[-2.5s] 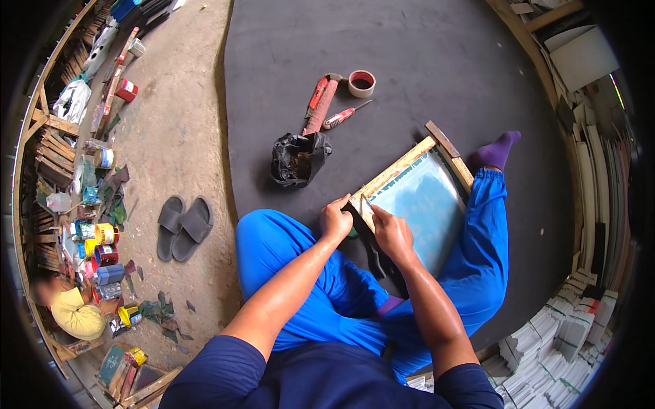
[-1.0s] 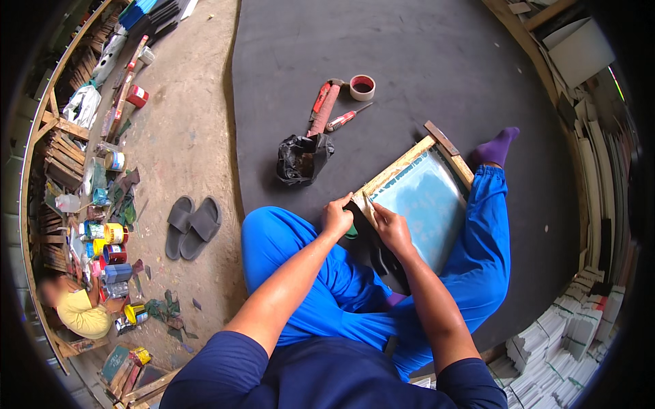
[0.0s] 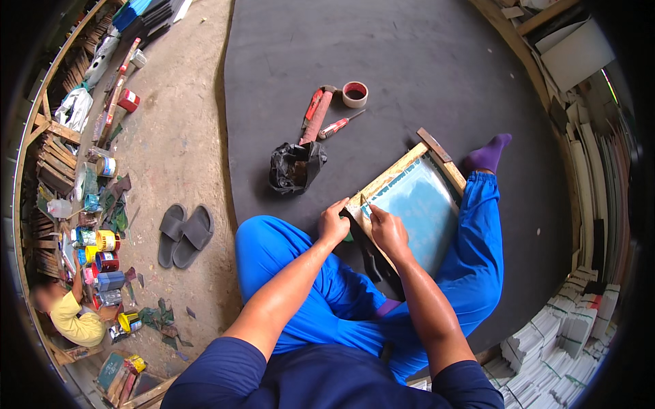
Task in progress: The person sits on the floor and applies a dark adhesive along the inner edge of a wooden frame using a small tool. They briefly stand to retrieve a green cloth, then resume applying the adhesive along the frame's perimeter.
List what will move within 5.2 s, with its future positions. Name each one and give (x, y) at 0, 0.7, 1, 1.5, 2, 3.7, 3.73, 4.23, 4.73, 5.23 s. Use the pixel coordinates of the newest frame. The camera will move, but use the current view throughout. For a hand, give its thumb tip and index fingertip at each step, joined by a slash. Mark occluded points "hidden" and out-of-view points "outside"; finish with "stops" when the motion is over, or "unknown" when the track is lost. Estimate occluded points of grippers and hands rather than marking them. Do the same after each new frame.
small pointed knife with light blue handle: (365, 208) (365, 208) (365, 206) (367, 206) (371, 202) (377, 195) stops
right hand: (373, 216)/(372, 208) (372, 217)/(371, 210) (371, 214)/(372, 203) (376, 210)/(369, 204) (378, 209)/(378, 202) stops

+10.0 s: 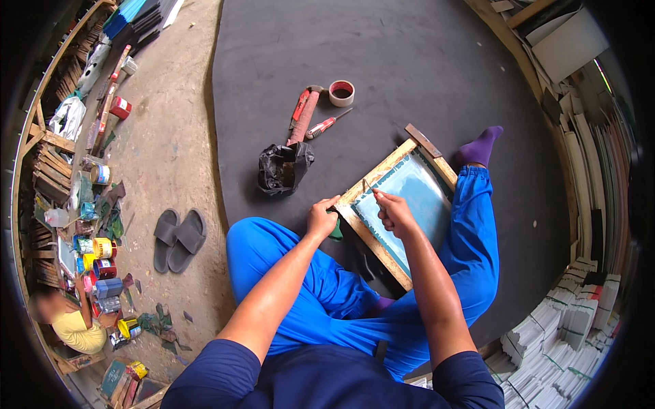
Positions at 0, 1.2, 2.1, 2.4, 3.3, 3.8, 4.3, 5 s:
small pointed knife with light blue handle: (369, 188) (372, 189) (372, 186) (374, 194) (354, 209) stops
right hand: (379, 195)/(374, 189) (380, 201)/(380, 193) (383, 193)/(377, 187) (380, 204)/(379, 197) (362, 218)/(360, 210) (363, 219)/(360, 209) (360, 223)/(358, 210) (360, 216)/(357, 208)

